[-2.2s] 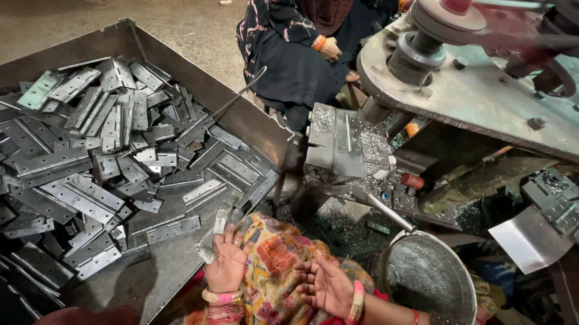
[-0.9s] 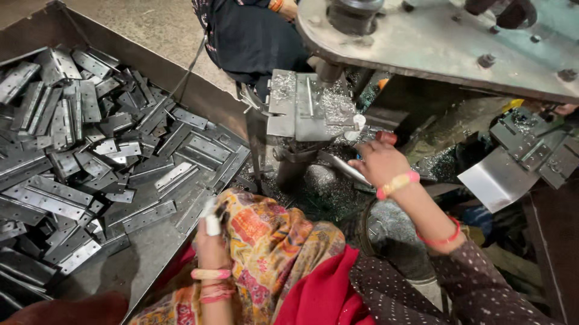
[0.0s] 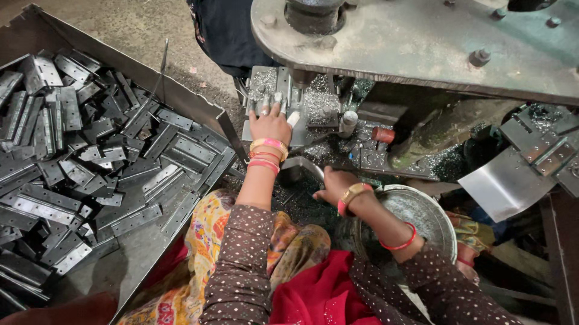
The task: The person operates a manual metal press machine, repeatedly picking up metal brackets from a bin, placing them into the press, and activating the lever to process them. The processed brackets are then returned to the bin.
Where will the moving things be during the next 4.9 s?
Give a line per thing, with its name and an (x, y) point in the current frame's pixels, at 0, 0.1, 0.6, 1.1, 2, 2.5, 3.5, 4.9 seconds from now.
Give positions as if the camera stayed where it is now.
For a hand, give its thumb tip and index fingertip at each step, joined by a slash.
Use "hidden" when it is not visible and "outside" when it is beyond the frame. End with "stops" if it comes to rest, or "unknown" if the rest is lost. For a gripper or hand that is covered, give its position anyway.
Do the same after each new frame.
bent metal press lever: (313, 170) (314, 173) (316, 178) (327, 185) (323, 183) (315, 179) (317, 189) (329, 182)
steel hinge bracket: (288, 97) (289, 100) (290, 110) (295, 142) (284, 132) (287, 112) (285, 113) hidden
left hand: (284, 121)/(280, 118) (284, 120)/(280, 116) (287, 126)/(283, 122) (292, 163)/(290, 154) (286, 160)/(277, 150) (289, 133)/(285, 129) (287, 141)/(284, 136) (277, 148)/(273, 136)
right hand: (317, 196)/(331, 177) (318, 202)/(331, 186) (318, 198)/(330, 184) (329, 171)/(344, 152) (329, 170)/(339, 155) (318, 191)/(332, 169) (317, 212)/(330, 194) (324, 189)/(328, 191)

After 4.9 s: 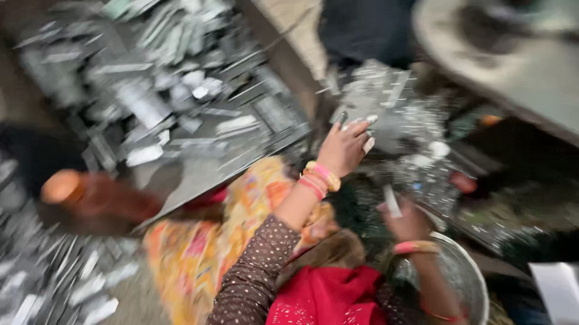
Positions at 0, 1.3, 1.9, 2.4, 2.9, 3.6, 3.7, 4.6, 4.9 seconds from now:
bent metal press lever: (391, 199) (378, 180) (383, 177) (387, 179) (396, 184) (390, 180) (390, 180) (383, 186) (380, 189)
steel hinge bracket: (235, 126) (224, 128) (238, 127) (325, 120) (382, 128) (387, 113) (387, 110) (387, 107) (388, 101)
left hand: (363, 143)/(365, 131) (231, 138)/(227, 122) (229, 133)/(229, 133) (308, 128)/(309, 121) (387, 159)/(392, 147) (387, 133)/(378, 134) (389, 129)/(381, 129) (384, 130)/(381, 130) (381, 117)/(381, 119)
right hand: (384, 202)/(384, 207) (388, 184)/(394, 175) (387, 185)/(395, 177) (390, 186)/(395, 180) (392, 186)/(399, 179) (390, 186)/(396, 180) (390, 186)/(397, 180) (371, 211)/(396, 203) (370, 214)/(391, 207)

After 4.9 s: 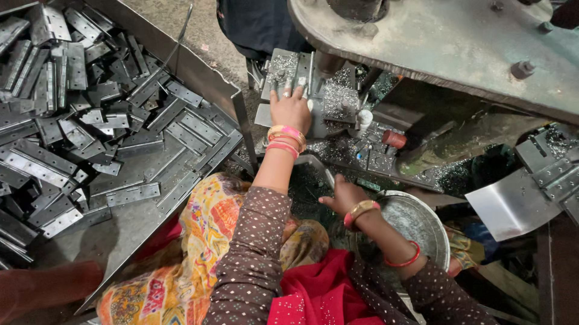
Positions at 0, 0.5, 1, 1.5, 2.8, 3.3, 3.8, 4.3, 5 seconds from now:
bent metal press lever: (324, 172) (323, 185) (325, 186) (323, 167) (323, 168) (320, 186) stops
steel hinge bracket: (303, 87) (303, 84) (302, 82) (304, 126) (306, 107) (305, 106) (306, 98) (304, 90) (303, 94)
left hand: (301, 106)/(303, 106) (303, 105)/(304, 108) (302, 106)/(304, 105) (298, 156)/(296, 146) (308, 143)/(302, 131) (304, 131)/(297, 122) (301, 126)/(297, 124) (305, 116)/(303, 115) (305, 120)/(304, 113)
right hand: (322, 200)/(339, 186) (322, 207)/(335, 194) (322, 206)/(335, 196) (330, 172)/(349, 153) (330, 173)/(344, 157) (319, 212)/(334, 195) (320, 209)/(332, 199) (321, 203)/(332, 196) (320, 210)/(331, 200)

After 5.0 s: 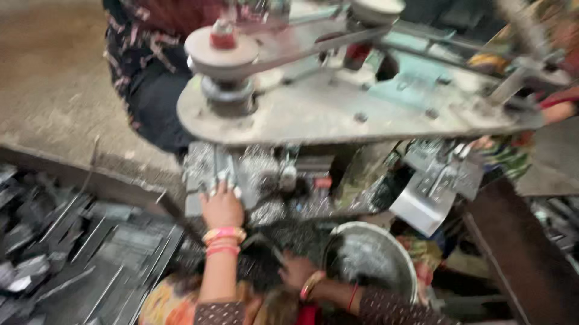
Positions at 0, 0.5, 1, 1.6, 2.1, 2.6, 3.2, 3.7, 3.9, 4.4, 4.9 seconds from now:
bent metal press lever: (276, 252) (276, 252) (270, 237) (270, 234) (269, 236) (274, 248) (275, 239) stops
left hand: (234, 197)/(231, 191) (227, 184)/(227, 182) (227, 186)/(227, 186) (229, 191)/(231, 189) (226, 186)/(226, 187) (227, 190)/(226, 187) outside (190, 322)/(204, 317) outside/(151, 314) outside/(137, 315) outside/(139, 320)
right hand: (280, 272)/(288, 258) (279, 267)/(287, 253) (274, 261)/(285, 241) (273, 261)/(285, 240) (274, 261)/(286, 243) (279, 268)/(288, 255) (280, 265)/(291, 244) (282, 263)/(289, 241) (280, 263)/(286, 244) (280, 266)/(284, 241) (278, 259)/(287, 241)

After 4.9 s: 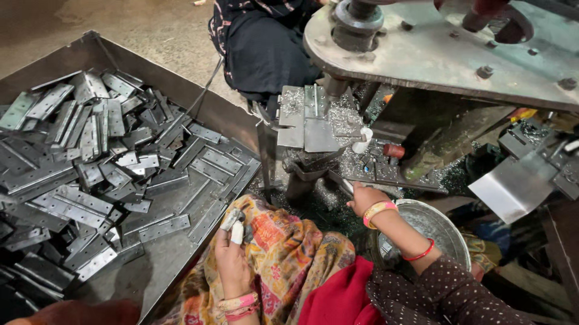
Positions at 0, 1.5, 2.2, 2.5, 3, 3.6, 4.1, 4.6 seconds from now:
left hand: (237, 227)/(234, 214) (199, 241)/(209, 233) (197, 243)/(205, 234) (199, 241)/(212, 229) (209, 237)/(222, 213) (227, 241)/(239, 231) (223, 235)/(231, 229) (160, 198)/(133, 205)
right hand: (348, 204)/(359, 190) (353, 192)/(356, 181) (350, 200)/(358, 196) (350, 200)/(361, 196) (347, 197)/(361, 190) (344, 193)/(353, 191) (344, 189)/(353, 187) (343, 194)/(351, 183)

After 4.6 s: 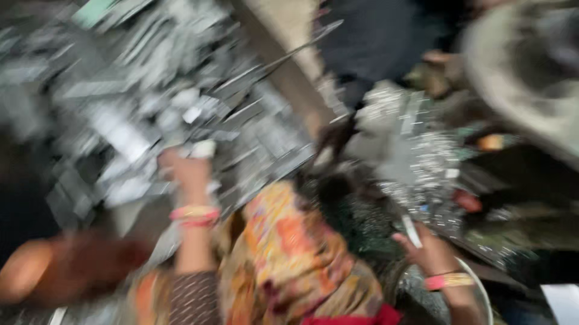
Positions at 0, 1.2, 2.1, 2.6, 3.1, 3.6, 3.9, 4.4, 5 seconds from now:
bent metal press lever: (410, 229) (407, 227) (411, 226) (406, 222) (407, 222) (406, 225) (402, 219) (403, 219) (384, 228)
steel hinge bracket: hidden hidden hidden hidden (204, 191) (210, 197) (310, 148) (411, 165) (411, 150)
right hand: (396, 235)/(410, 224) (399, 237)/(412, 230) (399, 235)/(415, 223) (398, 234)/(414, 229) (398, 235)/(415, 228) (395, 236)/(412, 229) (392, 236)/(412, 232) (391, 238)/(413, 231) (379, 250)/(394, 240)

